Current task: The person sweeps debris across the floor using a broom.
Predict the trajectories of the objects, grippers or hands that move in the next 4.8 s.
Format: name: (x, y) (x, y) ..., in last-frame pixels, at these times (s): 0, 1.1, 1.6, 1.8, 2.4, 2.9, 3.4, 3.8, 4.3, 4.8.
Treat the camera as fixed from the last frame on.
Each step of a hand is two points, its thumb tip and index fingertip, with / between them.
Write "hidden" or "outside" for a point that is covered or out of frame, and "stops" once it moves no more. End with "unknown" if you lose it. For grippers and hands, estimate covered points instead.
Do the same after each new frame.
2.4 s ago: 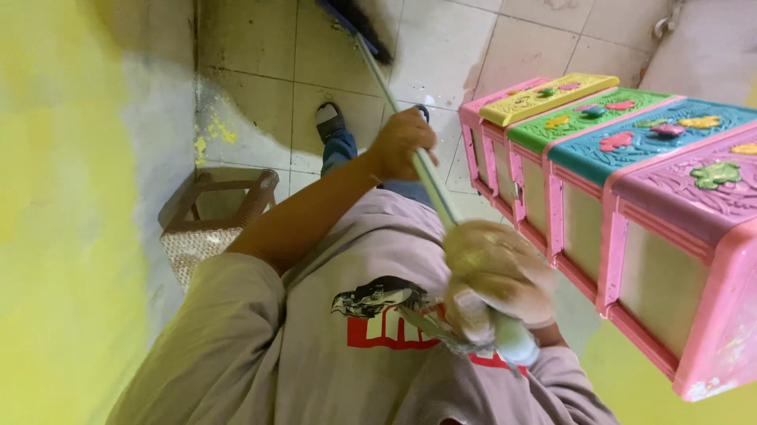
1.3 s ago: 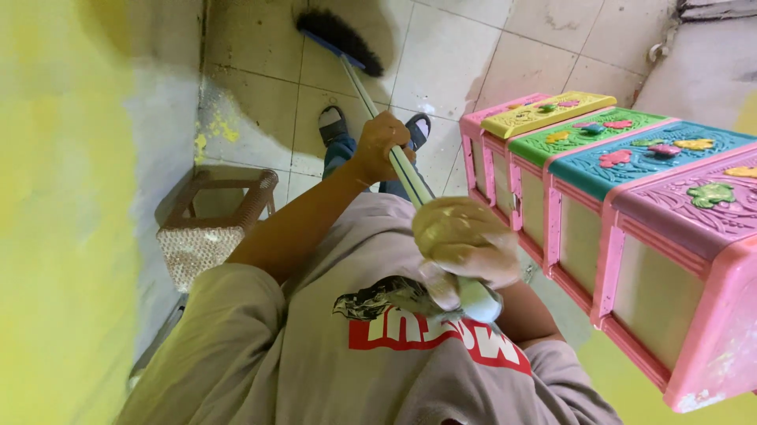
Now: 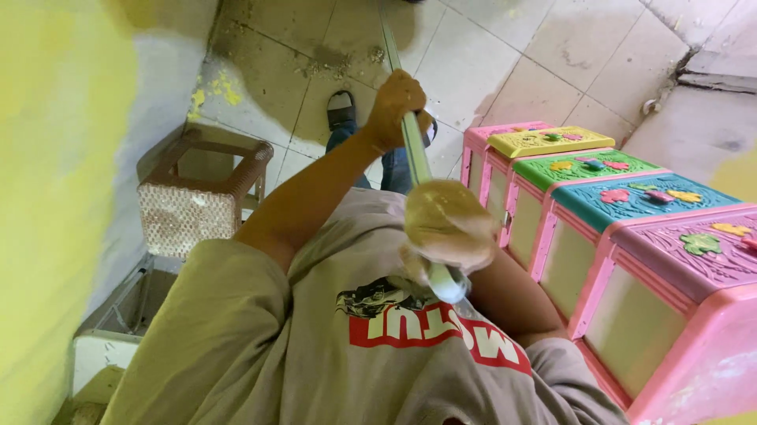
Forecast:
broom with blue head and striped handle: (394, 61) (469, 121) (398, 120) (383, 132) (478, 139) (366, 142) (252, 93) (234, 83) (223, 117) (231, 124)
left hand: (425, 115)/(417, 112) (486, 172)/(472, 164) (423, 163)/(414, 158) (424, 168)/(418, 161) (506, 171)/(496, 166) (421, 159)/(410, 157) (343, 119)/(331, 122) (313, 105)/(302, 110) (317, 133)/(306, 140) (309, 133)/(298, 140)
right hand: (409, 252)/(424, 239) (473, 283)/(488, 278) (444, 270)/(453, 267) (459, 290)/(464, 283) (534, 305)/(541, 293) (457, 298)/(467, 281) (324, 323)/(344, 301) (274, 261)/(295, 246) (280, 331)/(307, 306) (281, 281)/(303, 263)

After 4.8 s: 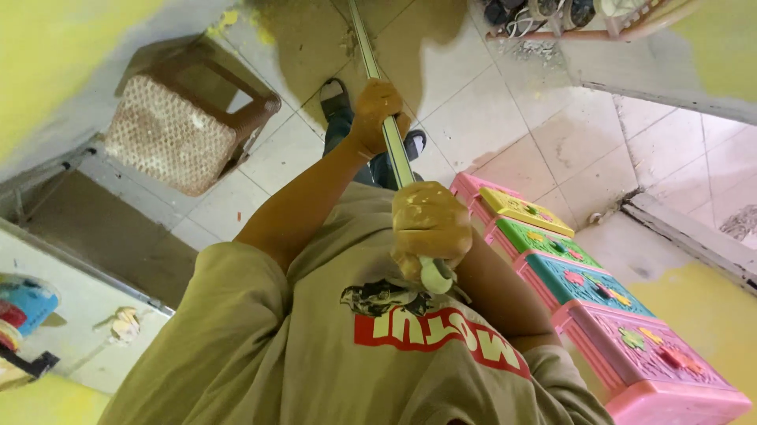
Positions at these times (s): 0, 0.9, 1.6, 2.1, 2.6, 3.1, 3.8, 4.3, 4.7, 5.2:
broom with blue head and striped handle: (371, 73) (308, 98) (350, 119) (323, 85) (342, 91) (332, 77) (306, 66) (373, 120) (326, 91) (367, 123)
left hand: (403, 115)/(392, 118) (354, 103)/(346, 114) (401, 127)/(395, 139) (386, 80)/(380, 89) (407, 105)/(398, 122) (401, 83)/(396, 91) (371, 69)/(363, 72) (441, 142)/(430, 150) (388, 111)/(379, 121) (437, 141)/(425, 150)
right hand: (394, 245)/(408, 236) (384, 233)/(401, 222) (454, 321)/(472, 293) (459, 219)/(476, 210) (421, 247)/(438, 234) (470, 211)/(485, 207) (403, 182)/(419, 179) (479, 247)/(491, 238) (410, 231)/(425, 221) (483, 250)/(496, 243)

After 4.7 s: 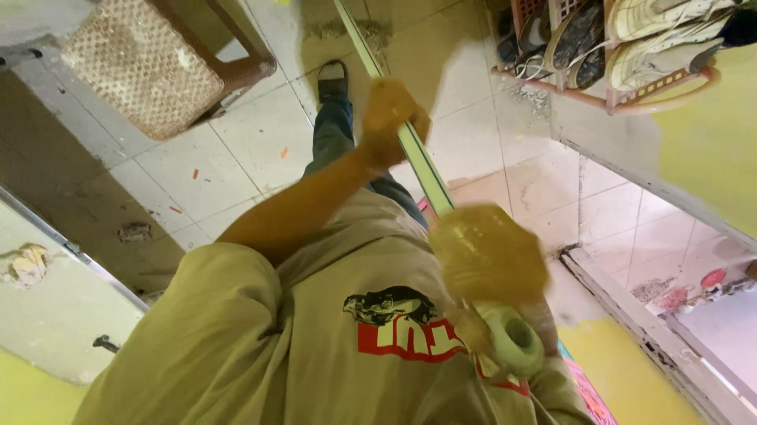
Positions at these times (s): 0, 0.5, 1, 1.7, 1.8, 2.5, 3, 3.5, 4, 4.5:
broom with blue head and striped handle: (374, 72) (398, 118) (376, 95) (436, 168) (447, 163) (452, 139) (442, 82) (413, 142) (365, 73) (373, 103)
left hand: (418, 111)/(408, 120) (450, 155)/(437, 160) (423, 124)/(412, 136) (471, 186)/(456, 196) (479, 185)/(463, 197) (476, 172)/(467, 175) (469, 118)/(457, 125) (450, 166)/(439, 174) (412, 90)/(404, 93) (421, 129)/(409, 141)
right hand: (439, 243)/(449, 236) (507, 280)/(514, 274) (427, 261)/(436, 253) (528, 344)/(528, 332) (524, 324)/(522, 314) (529, 294)/(528, 288) (472, 255)/(474, 250) (484, 291)/(488, 285) (429, 217)/(435, 214) (446, 278)/(453, 270)

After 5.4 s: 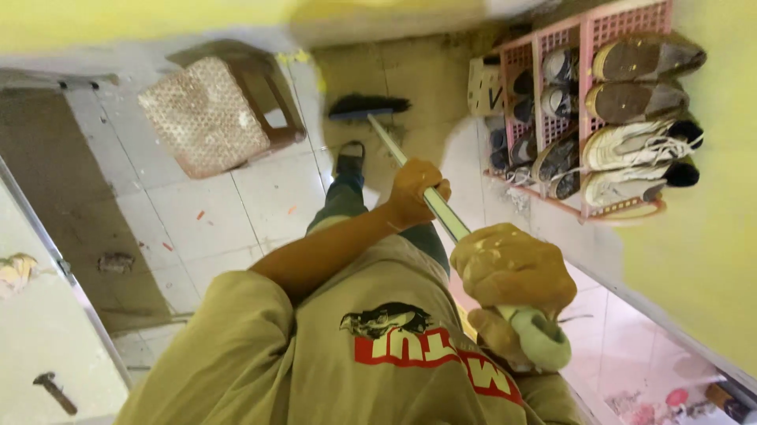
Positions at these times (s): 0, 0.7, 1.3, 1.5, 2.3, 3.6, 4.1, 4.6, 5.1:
broom with blue head and striped handle: (400, 158) (418, 169) (394, 157) (391, 159) (391, 175) (440, 184) (442, 223) (439, 252) (383, 266)
left hand: (447, 181)/(436, 189) (452, 167)/(439, 176) (426, 158)/(418, 165) (426, 161)/(417, 170) (418, 169)/(416, 172) (489, 185)/(480, 192) (479, 207)/(471, 213) (455, 229)/(440, 226) (421, 241)/(407, 241)
right hand: (484, 286)/(488, 281) (502, 286)/(503, 281) (464, 265)/(466, 264) (461, 256)/(463, 260) (475, 278)/(474, 266) (553, 286)/(553, 275) (589, 307)/(573, 298) (491, 302)/(491, 302) (427, 344)/(426, 330)

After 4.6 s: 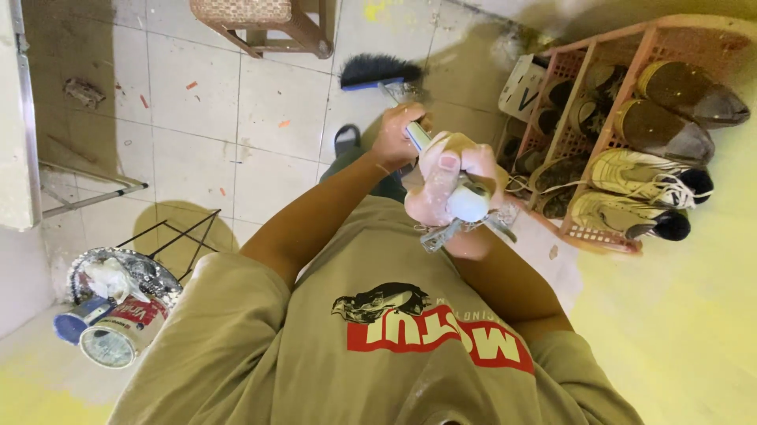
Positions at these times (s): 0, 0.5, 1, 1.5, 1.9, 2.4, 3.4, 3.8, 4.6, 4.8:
broom with blue head and striped handle: (410, 124) (343, 103) (294, 117) (311, 139) (296, 157) (271, 225) (155, 251) (157, 220) (217, 175) (194, 185)
left hand: (438, 138)/(424, 128) (396, 131)/(382, 124) (353, 144)/(344, 135) (365, 126)/(358, 124) (375, 149)/(359, 148) (360, 175)/(352, 194) (219, 197)/(230, 216) (225, 181)/(233, 199) (302, 146)/(295, 154) (288, 160)/(281, 166)
right hand: (444, 150)/(443, 164) (348, 148)/(355, 152) (269, 171)/(278, 170) (252, 201)/(266, 196) (275, 282)/(288, 269) (326, 380)/(331, 362) (184, 340)/(198, 323) (177, 293)/(196, 286) (242, 212)/(259, 214) (213, 235)/(235, 230)

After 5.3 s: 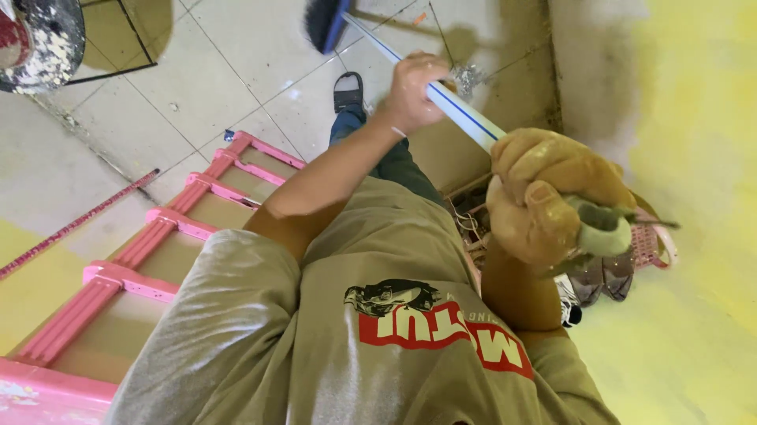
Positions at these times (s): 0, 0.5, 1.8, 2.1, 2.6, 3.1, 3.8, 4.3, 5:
broom with blue head and striped handle: (395, 59) (470, 102) (454, 101) (351, 56) (415, 89) (332, 92) (279, 53) (324, 109) (188, 172)
left hand: (454, 93)/(439, 87) (510, 144)/(503, 140) (504, 128)/(500, 123) (418, 74)/(407, 74) (480, 124)/(472, 120) (429, 123)/(421, 116) (367, 73)/(357, 65) (420, 137)/(404, 137) (269, 149)/(271, 162)
right hand: (537, 189)/(540, 206) (582, 308)/(578, 299) (628, 292)/(633, 304) (470, 238)/(474, 238) (559, 258)/(553, 261) (482, 339)/(495, 317) (419, 144)/(422, 152) (461, 285)/(467, 281) (240, 303)/(249, 297)

